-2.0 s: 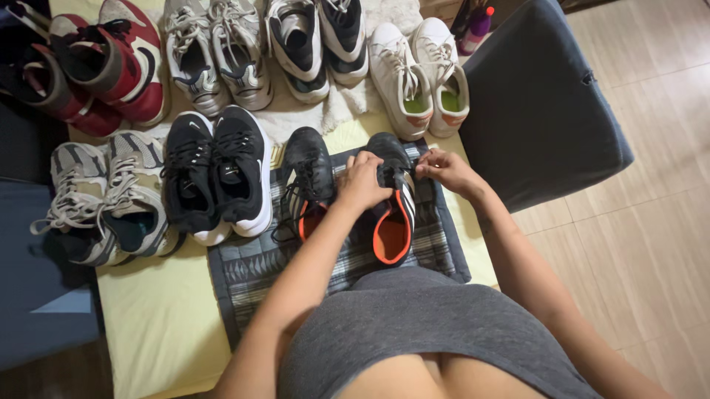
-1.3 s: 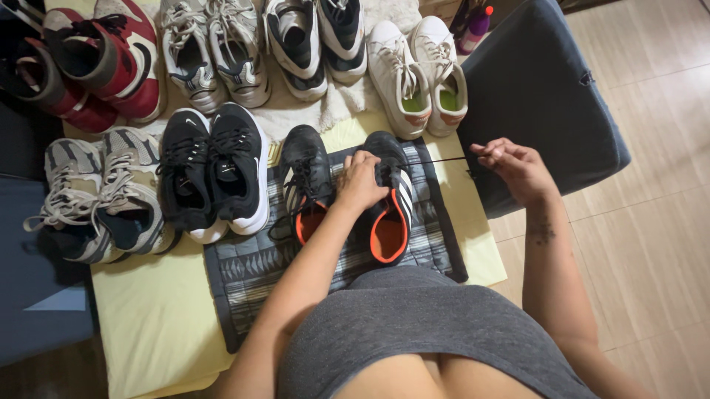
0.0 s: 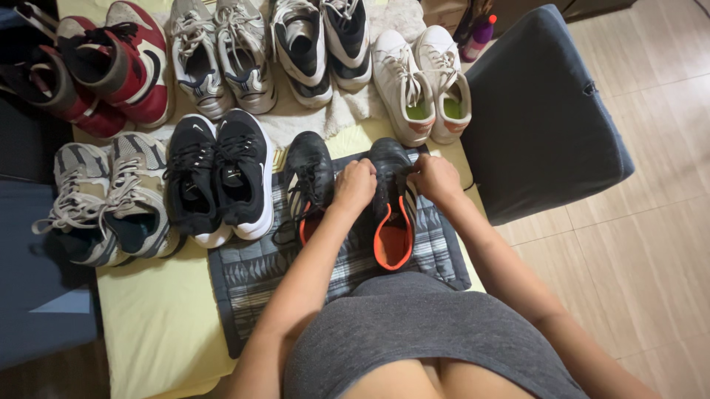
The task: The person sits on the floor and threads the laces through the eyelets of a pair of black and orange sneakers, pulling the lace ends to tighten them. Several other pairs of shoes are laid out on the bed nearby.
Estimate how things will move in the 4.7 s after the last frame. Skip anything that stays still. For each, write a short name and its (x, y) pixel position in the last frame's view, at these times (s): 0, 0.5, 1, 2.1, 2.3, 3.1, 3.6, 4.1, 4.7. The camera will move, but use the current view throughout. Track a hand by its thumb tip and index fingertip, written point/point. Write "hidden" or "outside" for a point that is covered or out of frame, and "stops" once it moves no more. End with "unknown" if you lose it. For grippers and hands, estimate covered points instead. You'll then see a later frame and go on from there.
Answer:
black shoelace: (399, 176) (391, 178) (387, 180) (388, 170) (435, 177) (387, 182) (387, 179) (390, 181) (394, 181)
left hand: (372, 173)/(371, 172) (370, 175)/(366, 177) (353, 183)/(349, 184) (367, 169)/(365, 169) (371, 184)/(373, 173) (378, 179)/(375, 180) (376, 180)/(376, 180) (379, 176)/(375, 177) (380, 179)/(372, 173)
right hand: (411, 176)/(417, 170) (406, 177)/(405, 178) (409, 175)/(401, 180) (400, 171)/(399, 160) (379, 188)/(389, 175) (390, 179)/(392, 173) (390, 179)/(390, 176) (394, 176)/(398, 173) (400, 174)/(407, 181)

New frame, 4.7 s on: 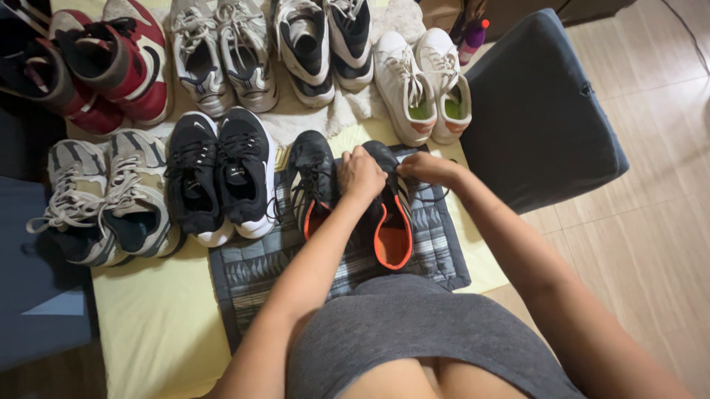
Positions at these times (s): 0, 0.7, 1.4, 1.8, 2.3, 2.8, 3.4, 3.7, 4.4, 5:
black and orange sneaker: (389, 206) (387, 204) (385, 205) (388, 211) (382, 213) (398, 210) (393, 202) (384, 207) (374, 204) (376, 205)
black shoelace: (395, 177) (391, 178) (385, 181) (392, 180) (384, 178) (397, 179) (356, 181) (364, 151) (341, 166) (363, 167)
left hand: (382, 175)/(374, 169) (367, 181)/(367, 175) (347, 175)/(346, 175) (282, 175)/(277, 173) (150, 170)/(144, 163) (402, 170)/(398, 159) (358, 151)/(356, 145) (345, 131)/(340, 134) (291, 134)/(275, 112) (359, 182)/(349, 177)
right hand: (401, 171)/(407, 178) (417, 181)/(417, 177) (405, 179)/(408, 179) (464, 181)/(468, 182) (565, 180)/(569, 169) (399, 170)/(391, 152) (400, 171)/(400, 170) (382, 164)/(390, 163) (380, 173)/(375, 162) (383, 168)/(385, 167)

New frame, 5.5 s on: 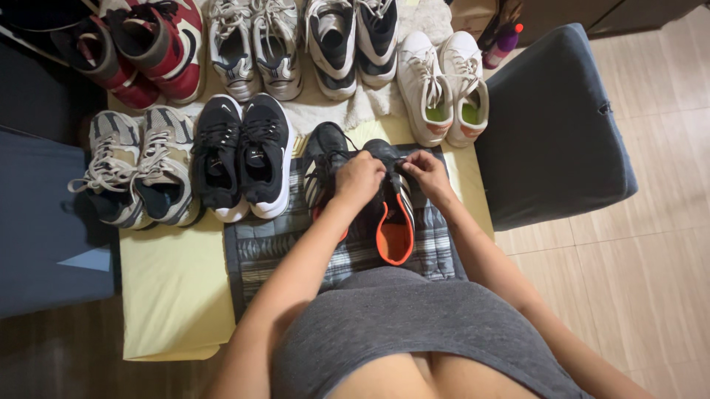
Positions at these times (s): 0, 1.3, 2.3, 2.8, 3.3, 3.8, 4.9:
black shoelace: (389, 167) (391, 173) (393, 174) (394, 171) (420, 158) (385, 151) (374, 154)
left hand: (382, 174)/(382, 173) (385, 173)/(379, 172) (387, 172)/(379, 169) (305, 146)/(306, 135) (317, 154)/(317, 141) (382, 175)/(380, 158) (382, 160)/(383, 157)
right hand: (406, 164)/(407, 163) (397, 167)/(401, 174) (401, 171)/(406, 170) (415, 140)/(412, 136) (530, 95)/(526, 89) (394, 140)/(398, 128) (397, 172)/(394, 169)

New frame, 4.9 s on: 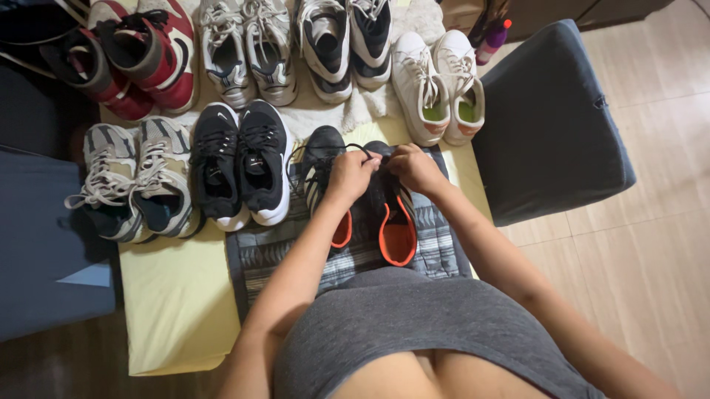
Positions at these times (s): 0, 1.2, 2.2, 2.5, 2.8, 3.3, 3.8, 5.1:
black shoelace: (369, 154) (385, 152) (396, 170) (396, 170) (396, 170) (396, 161) (391, 163) (387, 170)
left hand: (378, 160)/(379, 157) (346, 137)/(343, 135) (379, 201)/(372, 180) (369, 212)/(367, 190) (380, 184)/(388, 170) (384, 167)/(385, 168) (383, 165)/(380, 167) (387, 177)/(385, 173)
right hand: (393, 172)/(390, 168) (423, 134)/(423, 134) (415, 192)/(419, 179) (416, 201)/(417, 187) (409, 191)/(410, 182) (402, 167)/(399, 162) (400, 167)/(399, 164) (398, 172)/(400, 169)

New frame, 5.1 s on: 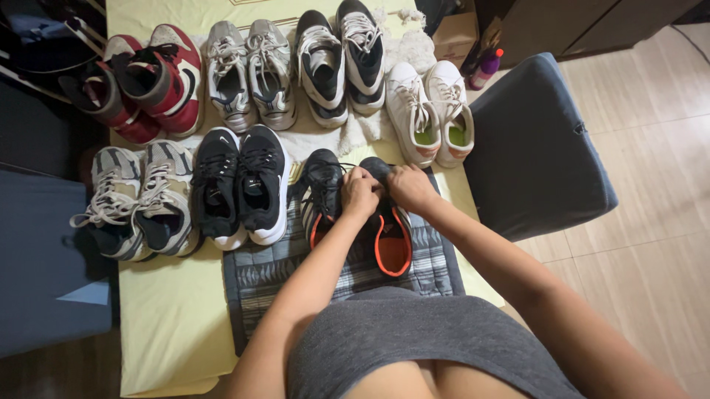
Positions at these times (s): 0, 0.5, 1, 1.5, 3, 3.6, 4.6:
black shoelace: (383, 186) (390, 181) (393, 179) (387, 182) (396, 175) (395, 128) (376, 84)
left hand: (382, 193)/(381, 189) (380, 184)/(379, 184) (382, 177)/(376, 178) (368, 168)/(365, 170) (271, 160)/(269, 158) (394, 117)/(390, 102) (306, 24)/(309, 22)
right hand: (393, 188)/(396, 185) (395, 178)/(397, 178) (400, 180)/(405, 181) (405, 189)/(408, 186) (514, 162)/(516, 158) (394, 95)/(390, 87) (400, 113)/(392, 117)

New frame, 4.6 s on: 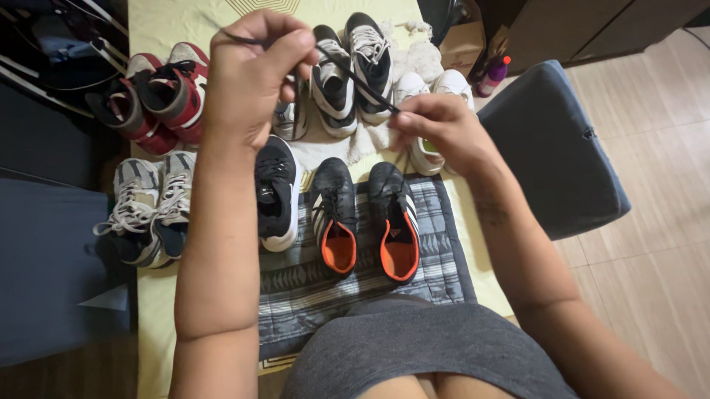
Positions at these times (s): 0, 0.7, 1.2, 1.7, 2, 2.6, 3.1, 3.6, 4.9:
black shoelace: (374, 93) (435, 118) (393, 103) (407, 116) (407, 121) (412, 113) (416, 168) (387, 176) (422, 113)
left hand: (307, 38)/(309, 36) (321, 44)/(320, 39) (351, 1)/outside (352, 39)/(364, 42) (369, 64)/(371, 59) (413, 163)/(409, 157) (377, 185)/(372, 182) (379, 178)/(377, 174) (374, 167)/(373, 154)
right hand: (399, 121)/(392, 125) (462, 115)/(455, 115) (389, 16)/(369, 32) (391, 78)/(385, 91) (391, 84)/(385, 93) unknown

